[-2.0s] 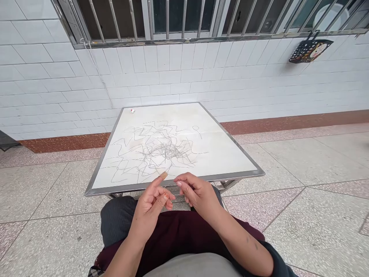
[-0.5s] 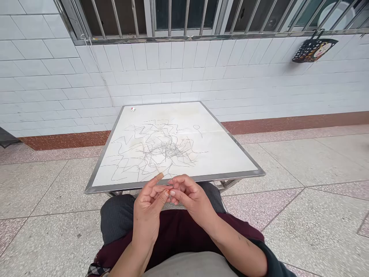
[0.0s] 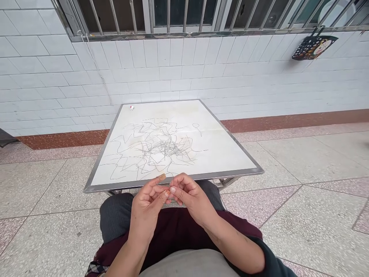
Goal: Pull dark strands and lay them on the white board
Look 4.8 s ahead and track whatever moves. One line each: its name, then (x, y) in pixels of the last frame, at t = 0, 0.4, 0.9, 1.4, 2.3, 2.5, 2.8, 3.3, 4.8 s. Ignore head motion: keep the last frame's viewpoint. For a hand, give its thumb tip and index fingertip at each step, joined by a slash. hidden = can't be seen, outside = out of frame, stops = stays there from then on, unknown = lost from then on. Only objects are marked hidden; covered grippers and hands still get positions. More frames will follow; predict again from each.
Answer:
thin wire strand: (170, 188) (171, 190) (170, 189) (171, 192) (170, 203) (171, 203) (173, 207) (174, 206) (151, 199)
left hand: (168, 191)/(165, 178) (170, 193)/(167, 177) (167, 193)/(167, 177) (167, 192)/(163, 178) (170, 193)/(167, 180) (171, 193)/(169, 180) (171, 194)/(169, 180) (173, 197)/(168, 175) (140, 183)/(133, 170)
right hand: (171, 188)/(172, 188) (173, 185)/(171, 186) (176, 183)/(171, 186) (177, 188)/(170, 176) (174, 188)/(167, 178) (174, 188)/(167, 179) (175, 188)/(167, 180) (177, 185)/(169, 182) (163, 206)/(157, 209)

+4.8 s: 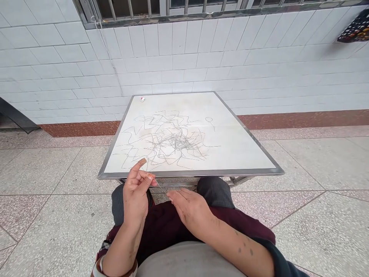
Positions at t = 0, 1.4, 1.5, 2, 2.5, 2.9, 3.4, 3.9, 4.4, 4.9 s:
thin wire strand: (162, 190) (163, 188) (162, 190) (172, 198) (177, 204) (179, 205) (183, 204) (184, 204) (194, 192) (187, 203)
left hand: (152, 174)/(144, 160) (158, 175)/(151, 163) (156, 175)/(149, 162) (167, 183)/(161, 166) (178, 190)/(175, 174) (182, 192)/(173, 173) (185, 192)/(174, 172) (188, 195)/(176, 174) (192, 209)/(184, 184) (180, 186)/(170, 168)
right hand: (174, 198)/(168, 200) (169, 196)/(166, 199) (169, 202)/(166, 206) (180, 181)/(175, 179) (183, 179)/(177, 181) (179, 185)/(176, 186) (181, 183)/(180, 187) (185, 181)/(183, 184) (196, 166)/(194, 169) (187, 173)/(185, 177)

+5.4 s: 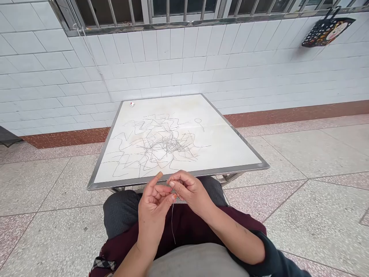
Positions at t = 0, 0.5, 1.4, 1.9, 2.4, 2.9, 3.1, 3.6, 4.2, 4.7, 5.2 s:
thin wire strand: (173, 206) (174, 208) (176, 209) (177, 208) (173, 206) (172, 208) (171, 209) (170, 210) (171, 210) (167, 210) (159, 193)
left hand: (173, 193)/(162, 175) (173, 194)/(164, 177) (174, 197)/(164, 177) (177, 198)/(169, 179) (171, 196)/(161, 178) (170, 196)/(159, 178) (168, 196)/(158, 178) (167, 196)/(159, 180) (168, 198)/(161, 182) (165, 196)/(154, 180) (155, 190)/(146, 178)
right hand: (170, 182)/(170, 185) (172, 188)/(169, 187) (170, 188)/(169, 192) (172, 185)/(175, 192) (178, 177)/(173, 183) (175, 182)/(173, 184) (176, 183)/(172, 185) (174, 186)/(169, 185) (173, 186)/(169, 187) (171, 189)/(165, 185) (164, 201)/(163, 201)

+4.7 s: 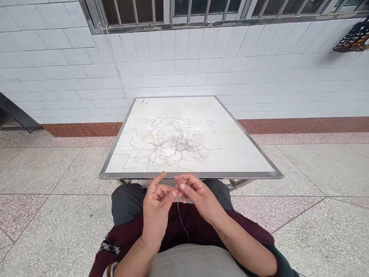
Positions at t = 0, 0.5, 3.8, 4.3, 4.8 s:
thin wire strand: (178, 203) (170, 186) (214, 122) stops
left hand: (175, 190)/(165, 174) (166, 183)/(157, 172) unknown
right hand: (181, 184)/(176, 180) (173, 196)/(172, 195) (209, 140)/(206, 141) (203, 149)/(199, 149) (205, 144)/(201, 145)

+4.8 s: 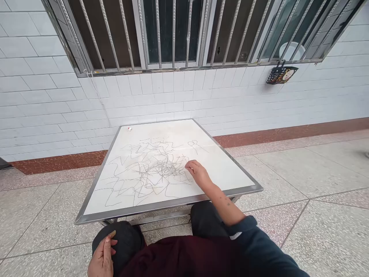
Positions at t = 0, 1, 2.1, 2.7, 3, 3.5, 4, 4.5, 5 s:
thin wire strand: (184, 167) (161, 193) (140, 223) (153, 220) (157, 217) (151, 213) (158, 215) (161, 226) (154, 227)
left hand: (108, 240)/(113, 236) (136, 201)/(138, 189) (144, 221)/(142, 215) (148, 223)/(148, 214) (151, 224)/(151, 215) (136, 216)/(136, 210) (148, 223)/(151, 214) (161, 240)/(159, 210) (154, 229)/(142, 201)
right hand: (189, 168)/(185, 169) (175, 196)/(171, 193) (154, 228)/(152, 221) (158, 227)/(158, 229) (156, 225)/(156, 230) (170, 208)/(166, 209) (169, 212)/(166, 211) (168, 215)/(163, 216) (165, 224)/(159, 217)

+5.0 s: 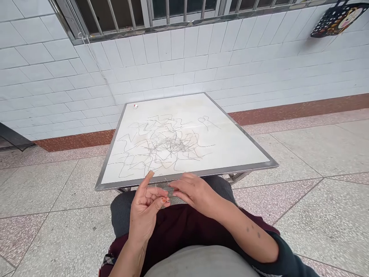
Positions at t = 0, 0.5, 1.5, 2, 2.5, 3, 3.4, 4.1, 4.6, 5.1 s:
thin wire strand: (164, 195) (165, 186) (169, 182) (169, 182) (167, 179) (165, 178) (163, 184) (165, 190) (173, 191) (173, 189)
left hand: (165, 197)/(152, 173) (158, 187)/(145, 175) (165, 181)/(160, 174) (167, 177)/(163, 170) (166, 177)/(157, 168) (163, 177)/(156, 168) (161, 177)/(154, 169) (162, 182)/(157, 171) (172, 187)/(166, 173) (171, 187)/(165, 174)
right hand: (175, 193)/(169, 187) (169, 193)/(165, 195) (172, 188)/(168, 189) (173, 188)/(168, 189) (171, 186)/(166, 187) (167, 184)/(162, 186) (166, 186)/(162, 187) (173, 185)/(168, 181) (180, 175)/(176, 181) (180, 176)/(180, 181)

